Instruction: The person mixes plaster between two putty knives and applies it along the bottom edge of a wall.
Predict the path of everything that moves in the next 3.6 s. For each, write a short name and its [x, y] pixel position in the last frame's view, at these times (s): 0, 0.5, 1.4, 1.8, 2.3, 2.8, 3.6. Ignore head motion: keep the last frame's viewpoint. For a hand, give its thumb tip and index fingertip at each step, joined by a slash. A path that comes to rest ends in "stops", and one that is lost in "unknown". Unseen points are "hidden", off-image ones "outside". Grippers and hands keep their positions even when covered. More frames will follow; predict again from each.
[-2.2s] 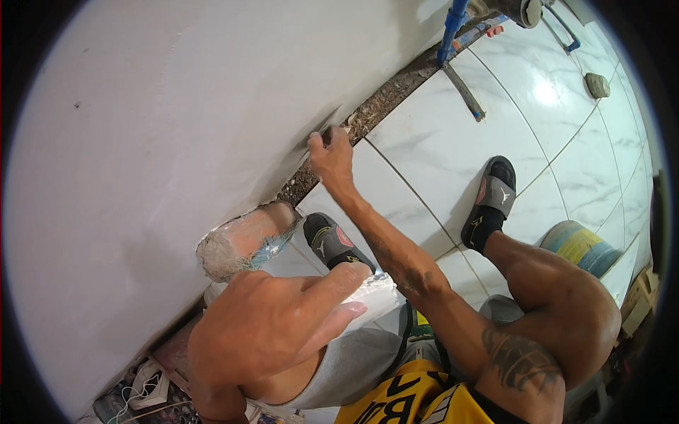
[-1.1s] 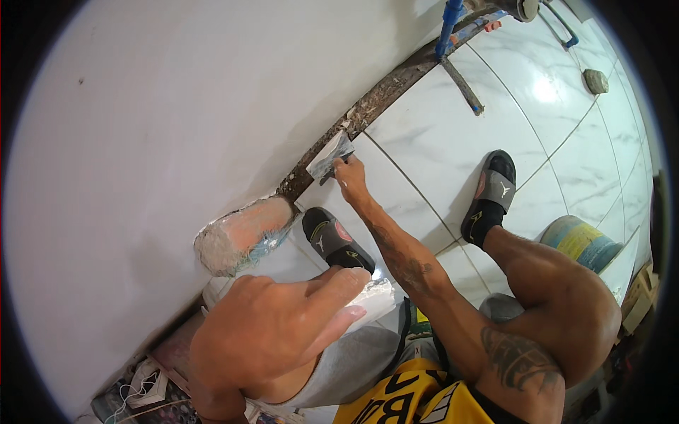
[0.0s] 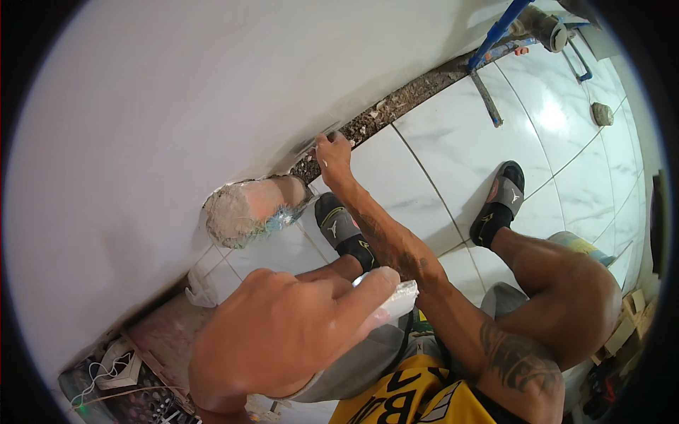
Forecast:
white plaster-coated putty knife: [394, 300] [370, 318] [369, 318] [318, 330] [200, 204] [171, 215] [191, 170]
steel putty knife with black grip: [321, 140] [314, 143] [334, 133] [311, 117] [432, 106] [217, 338] [489, 92]
left hand: [368, 321]/[373, 279] [351, 327]/[356, 292] [349, 326]/[349, 295] [340, 311]/[340, 268] [151, 180]/[181, 152] [132, 210]/[163, 153] [126, 161]/[166, 125]
right hand: [319, 135]/[316, 136] [315, 153]/[317, 147] [330, 127]/[325, 126] [313, 111]/[306, 113] [488, 187]/[453, 83] [342, 305]/[209, 387] [509, 135]/[496, 96]

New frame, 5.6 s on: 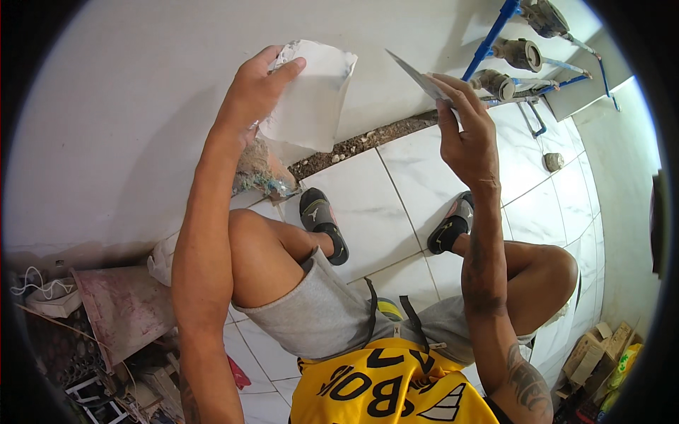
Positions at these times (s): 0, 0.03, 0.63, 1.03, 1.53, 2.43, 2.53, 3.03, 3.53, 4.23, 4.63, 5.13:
white plaster-coated putty knife: [307, 95] [308, 96] [317, 109] [306, 109] [303, 100] [300, 88] [300, 89] [291, 90] [296, 89] [278, 139] [268, 145] [258, 148]
steel putty knife with black grip: [420, 79] [416, 79] [376, 99] [348, 138] [385, 133] [410, 123] [409, 124] [400, 127] [407, 125] [341, 177] [318, 175] [315, 166]
left hand: [303, 60]/[301, 59] [305, 62]/[301, 60] [322, 77]/[315, 65] [308, 77]/[303, 67] [303, 68]/[293, 60] [299, 57]/[292, 51] [296, 58]/[291, 51] [288, 56]/[282, 48] [299, 57]/[291, 50] [286, 112]/[282, 104] [271, 122]/[271, 114] [256, 128]/[255, 117]
right hand: [445, 102]/[433, 82] [443, 103]/[429, 82] [408, 125]/[389, 100] [394, 150]/[364, 132] [407, 146]/[397, 132] [435, 118]/[416, 101] [434, 119]/[414, 107] [430, 119]/[406, 106] [435, 117]/[414, 108] [354, 174]/[350, 172] [325, 173]/[321, 171] [321, 164]/[319, 165]

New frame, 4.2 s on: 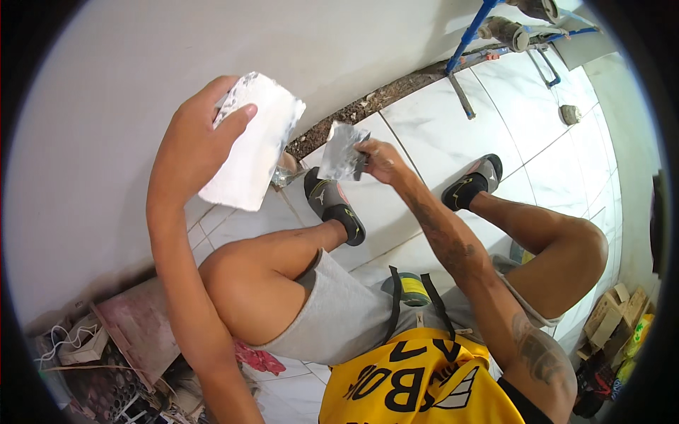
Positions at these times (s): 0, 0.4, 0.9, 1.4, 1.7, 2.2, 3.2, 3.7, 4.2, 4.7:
white plaster-coated putty knife: [253, 141] [242, 150] [232, 157] [234, 155] [235, 159] [234, 162] [237, 164] stops
steel putty knife with black grip: [344, 152] [318, 150] [313, 141] [310, 137] [305, 131] [307, 133] [310, 138] [309, 134] [297, 121] [317, 138]
left hand: [254, 107]/[249, 94] [239, 121]/[239, 108] [223, 134]/[221, 117] [225, 133]/[223, 117] [224, 139]/[224, 119] [219, 142]/[219, 122] [222, 144]/[219, 120] [218, 147]/[217, 122] stops
right hand: [357, 146]/[353, 144] [325, 147]/[320, 145] [319, 137]/[317, 139] [316, 134]/[313, 137] [305, 119]/[306, 127] [310, 127]/[305, 124] [316, 135]/[314, 134] [313, 129]/[309, 128] [301, 114]/[296, 115] [325, 138]/[322, 134]

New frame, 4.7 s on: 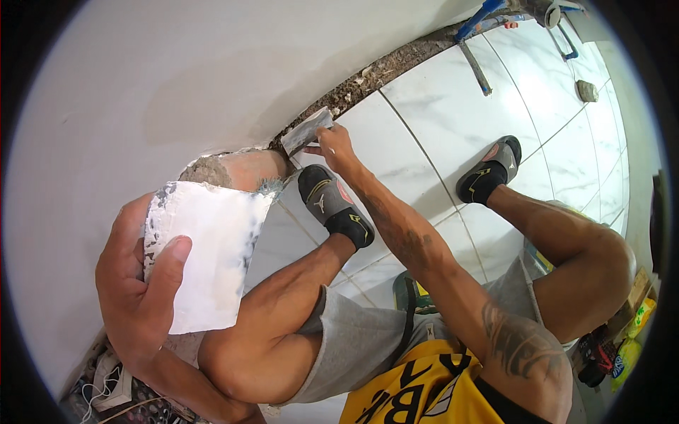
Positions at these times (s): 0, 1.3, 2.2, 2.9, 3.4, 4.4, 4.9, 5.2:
white plaster-coated putty knife: [206, 257] [207, 256] [196, 193] [248, 126] [235, 107] [256, 133] [199, 206] [185, 220]
steel putty knife with black grip: [307, 131] [272, 108] [440, 94] [432, 132] [459, 84] [364, 113] [341, 104] [344, 98]
left hand: [175, 242]/[164, 197] [181, 236]/[175, 192] [120, 146]/[154, 109] [169, 54]/[228, 51] [146, 53]/[168, 33] [184, 21]/[219, 2] [131, 151]/[149, 106] [114, 181]/[126, 125]
right hand: [316, 131]/[311, 126] [287, 93]/[281, 96] [478, 127]/[453, 75] [453, 161]/[447, 142] [467, 105]/[459, 92] [362, 117]/[357, 114] [348, 100]/[343, 99] [343, 102]/[344, 101]

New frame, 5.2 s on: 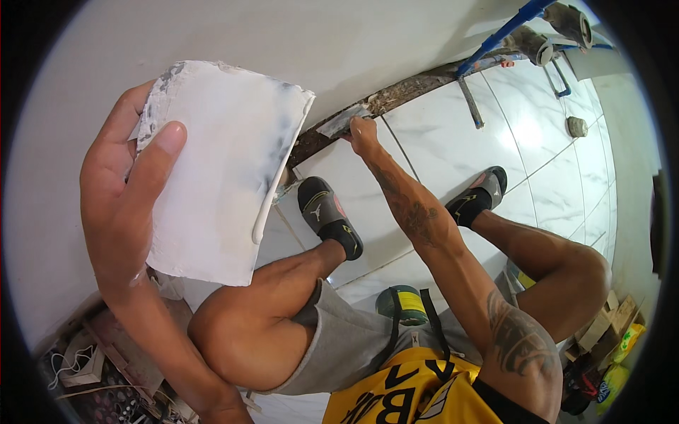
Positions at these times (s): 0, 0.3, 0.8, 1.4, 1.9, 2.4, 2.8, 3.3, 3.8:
white plaster-coated putty knife: [223, 172] [217, 181] [225, 176] [216, 189] [199, 194] [190, 198] [192, 192] [184, 207] [179, 213]
steel putty knife with black grip: [344, 122] [338, 122] [352, 111] [333, 105] [324, 85] [320, 143] [316, 134] [301, 133] [280, 116]
left hand: [180, 120]/[190, 88] [171, 144]/[178, 104] [180, 131]/[191, 93] [171, 133]/[189, 100] [151, 142]/[168, 105] [136, 148]/[150, 110] [142, 164]/[154, 118] [135, 167]/[147, 130] [132, 176]/[145, 141]
right hand: [343, 125]/[344, 124] [334, 137]/[343, 129] [338, 111]/[347, 110] [327, 101]/[330, 99] [319, 84]/[328, 88] [325, 142]/[319, 141] [313, 142]/[310, 137] [292, 144]/[305, 136] [264, 113]/[284, 113]

